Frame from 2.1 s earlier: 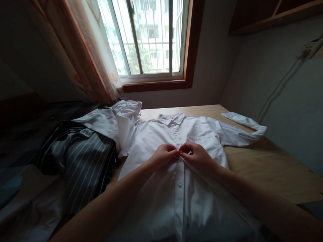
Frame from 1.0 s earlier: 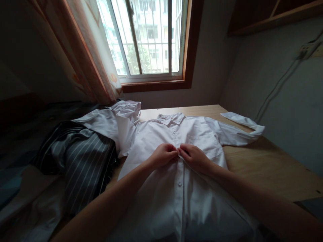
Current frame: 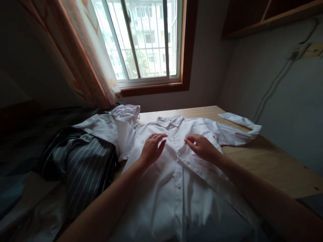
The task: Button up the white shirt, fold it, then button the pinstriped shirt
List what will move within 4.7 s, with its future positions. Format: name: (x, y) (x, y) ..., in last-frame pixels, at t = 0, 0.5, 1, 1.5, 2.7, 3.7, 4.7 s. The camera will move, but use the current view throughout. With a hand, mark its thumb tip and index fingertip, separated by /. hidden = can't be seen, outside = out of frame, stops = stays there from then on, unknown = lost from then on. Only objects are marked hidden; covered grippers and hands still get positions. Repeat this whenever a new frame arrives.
white button-up shirt: (178, 168) (178, 166) (176, 159) (175, 154) stops
left hand: (167, 142)/(169, 140) (169, 144)/(166, 136) (168, 137)/(164, 130) (166, 133)/(162, 125) (167, 144)/(167, 135) (163, 149)/(167, 142) (167, 147)/(171, 140)
right hand: (185, 142)/(185, 146) (185, 140)/(187, 133) (182, 133)/(184, 128) (180, 130)/(182, 125) (174, 137)/(172, 133) stops

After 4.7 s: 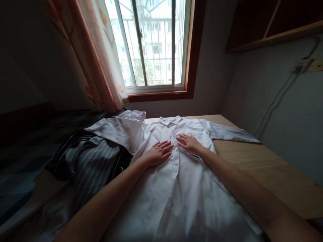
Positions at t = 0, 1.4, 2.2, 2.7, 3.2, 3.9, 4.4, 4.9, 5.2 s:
left hand: (171, 153)/(174, 147) (170, 154)/(170, 146) (170, 154)/(171, 146) (170, 154)/(171, 146) (170, 153)/(167, 143) (170, 149)/(174, 147) (179, 165)/(179, 150) (180, 170)/(183, 156) (181, 171)/(184, 156)

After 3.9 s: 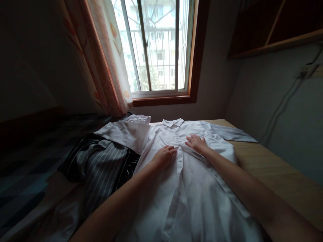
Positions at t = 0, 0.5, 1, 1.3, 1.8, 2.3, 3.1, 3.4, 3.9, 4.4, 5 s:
white button-up shirt: (183, 165) (187, 165) (189, 166) (190, 166) (188, 166) stops
left hand: (175, 153)/(179, 151) (184, 169)/(183, 154) (186, 174)/(188, 160) (186, 175)/(189, 160) (183, 166)/(186, 166) (184, 165)/(190, 160) (184, 164)/(190, 162) (179, 159)/(178, 149) (180, 162)/(178, 150) (181, 163)/(177, 150) (178, 148)/(178, 142)
right hand: (186, 142)/(187, 138) (196, 154)/(197, 153) (215, 160)/(210, 158) (213, 162)/(209, 163) (201, 176)/(194, 174) (195, 176)/(191, 177) (183, 149)/(180, 144) (181, 150)/(179, 144) (181, 150)/(180, 143) unknown

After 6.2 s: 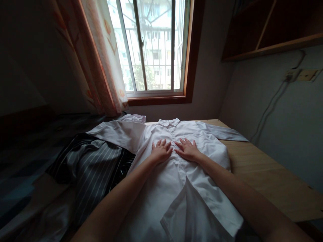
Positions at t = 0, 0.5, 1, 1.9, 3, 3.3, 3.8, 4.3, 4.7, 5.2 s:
left hand: (172, 149)/(171, 142) (168, 152)/(171, 148) (166, 153)/(165, 147) (177, 169)/(179, 159) (177, 177)/(185, 170) (174, 168)/(179, 168) (177, 167)/(183, 161) (175, 164)/(180, 158) stops
right hand: (174, 150)/(174, 143) (185, 150)/(185, 143) (185, 147)/(184, 142) (183, 160)/(181, 152) (184, 157)/(183, 160) (183, 165)/(180, 165) (185, 164)/(183, 166) (215, 145)/(219, 152) (216, 144)/(212, 142) (221, 143)/(213, 132)

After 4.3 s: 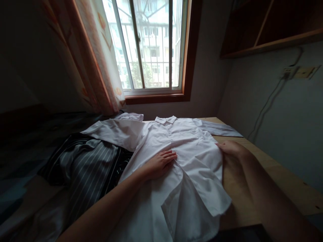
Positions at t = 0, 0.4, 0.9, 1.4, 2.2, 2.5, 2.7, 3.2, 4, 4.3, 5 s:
left hand: (173, 163)/(178, 157) (173, 164)/(179, 158) (174, 164)/(178, 158) (174, 164)/(180, 159) (170, 154)/(173, 146) (168, 151)/(168, 145) (169, 154)/(167, 145) (171, 143)/(168, 137) (160, 144)/(157, 139) (162, 149)/(162, 143) (176, 170)/(178, 161)
right hand: (213, 143)/(217, 150) (214, 143)/(210, 141) (219, 142)/(210, 131) unknown

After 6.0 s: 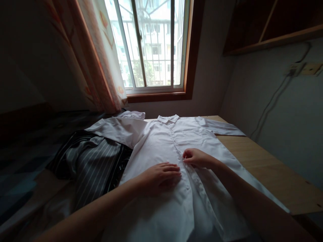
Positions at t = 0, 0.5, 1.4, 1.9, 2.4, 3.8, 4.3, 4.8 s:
left hand: (174, 183)/(184, 176) (177, 158)/(180, 157) (177, 159)/(180, 158) (177, 159)/(180, 158) (177, 159)/(178, 158) (178, 157)/(177, 159) stops
right hand: (185, 162)/(184, 162) (184, 161)/(183, 161) (185, 161)/(182, 160) (185, 161)/(182, 161) (185, 161)/(182, 160) (181, 158)/(180, 158) stops

